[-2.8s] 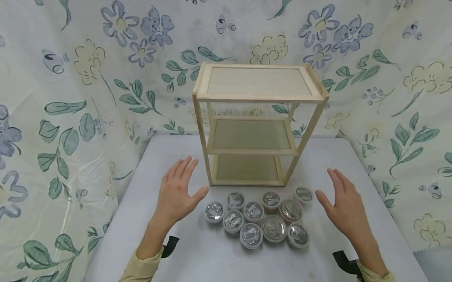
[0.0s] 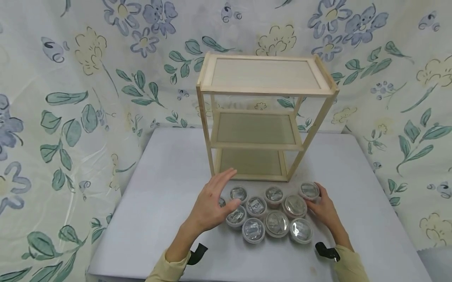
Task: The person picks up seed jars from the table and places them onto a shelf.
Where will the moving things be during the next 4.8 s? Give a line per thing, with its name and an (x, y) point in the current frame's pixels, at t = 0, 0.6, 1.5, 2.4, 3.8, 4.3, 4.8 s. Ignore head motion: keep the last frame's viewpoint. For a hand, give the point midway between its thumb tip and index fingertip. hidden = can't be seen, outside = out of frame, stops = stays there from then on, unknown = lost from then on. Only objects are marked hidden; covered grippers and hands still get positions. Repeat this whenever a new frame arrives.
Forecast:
clear seed jar with red label: (309, 192) (316, 187) (295, 184) (276, 188) (264, 194) (264, 194) (260, 191)
left hand: (227, 184) (229, 185) (233, 184) (243, 186) (251, 193) (251, 194) (247, 191)
right hand: (297, 191) (303, 186) (282, 183) (264, 186) (255, 193) (255, 195) (261, 193)

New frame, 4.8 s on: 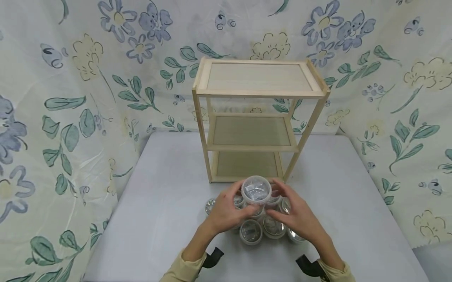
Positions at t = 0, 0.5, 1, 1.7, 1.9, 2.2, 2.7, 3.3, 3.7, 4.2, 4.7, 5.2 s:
clear seed jar with red label: (256, 192) (249, 178) (233, 140) (216, 68) (214, 48) (219, 43) (220, 47) (221, 55) (221, 55) (222, 55) (220, 47) (220, 47)
left hand: (244, 192) (236, 180) (222, 143) (206, 73) (204, 53) (209, 47) (212, 49) (213, 58) (207, 53) (203, 48) (195, 38) (180, 64)
right hand: (258, 195) (267, 198) (274, 201) (277, 206) (277, 207) (278, 207) (279, 208) (279, 210) (278, 212) (278, 210) (271, 202) (258, 188)

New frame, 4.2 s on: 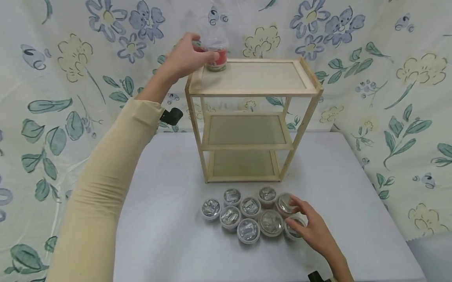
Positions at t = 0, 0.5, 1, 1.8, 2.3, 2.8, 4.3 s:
clear seed jar with red label: (215, 52) (212, 44) stops
yellow-labeled jar of dark seeds: (295, 228) (295, 228) (295, 228) (295, 228) (295, 228) (270, 210) (279, 204)
left hand: (196, 46) (188, 36) (174, 62) (206, 156) (217, 182) stops
right hand: (277, 207) (270, 199) (256, 186) (260, 187) (260, 193) (263, 207) (268, 203)

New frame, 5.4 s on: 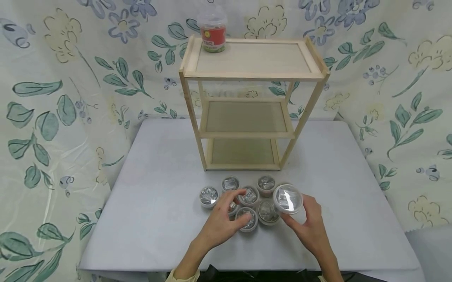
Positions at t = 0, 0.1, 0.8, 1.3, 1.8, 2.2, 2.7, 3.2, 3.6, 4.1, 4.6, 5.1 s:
yellow-labeled jar of dark seeds: (288, 201) (286, 200) (281, 203) (271, 203) (258, 206) (257, 208) (248, 204) (217, 163) (186, 79) (206, 43) (210, 48) (209, 48)
left hand: (238, 201) (238, 202) (250, 211) (253, 211) (246, 209) (243, 210) (234, 205) (202, 168) (173, 90) (190, 49) (194, 54) (190, 54)
right hand: (275, 203) (273, 203) (276, 199) (272, 201) (257, 206) (255, 208) (261, 209) (298, 199) (284, 203) (277, 201) stops

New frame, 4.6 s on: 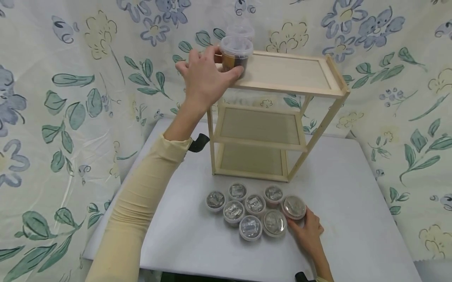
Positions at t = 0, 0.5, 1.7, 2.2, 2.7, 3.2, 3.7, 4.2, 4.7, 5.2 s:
wide seed jar with orange label: (294, 208) (294, 208) (295, 208) (303, 208) (305, 205) (304, 202) (293, 200) (277, 203) (267, 206) (263, 210)
left hand: (222, 61) (218, 62) (221, 199) (226, 200) (228, 201) (228, 200) (234, 202) (242, 206) (248, 207) (248, 209)
right hand: (282, 210) (282, 210) (284, 210) (292, 212) (294, 208) (291, 206) (281, 203) (267, 207) (258, 209) (253, 213)

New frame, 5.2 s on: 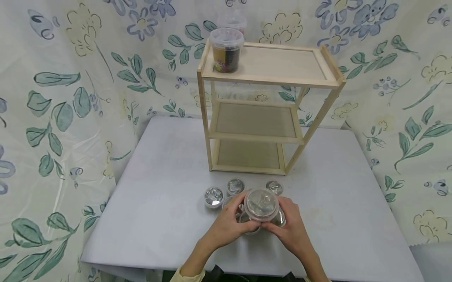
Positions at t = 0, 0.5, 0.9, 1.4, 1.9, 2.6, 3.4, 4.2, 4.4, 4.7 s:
wide seed jar with orange label: (261, 206) (261, 208) (256, 206) (247, 171) (260, 99) (286, 36) (297, 42) stops
left hand: (246, 205) (247, 207) (243, 204) (232, 172) (243, 103) (275, 46) (283, 52) (273, 37) (263, 68) (237, 153)
right hand: (252, 209) (252, 211) (256, 209) (268, 214) (280, 219) (277, 220) (276, 222) stops

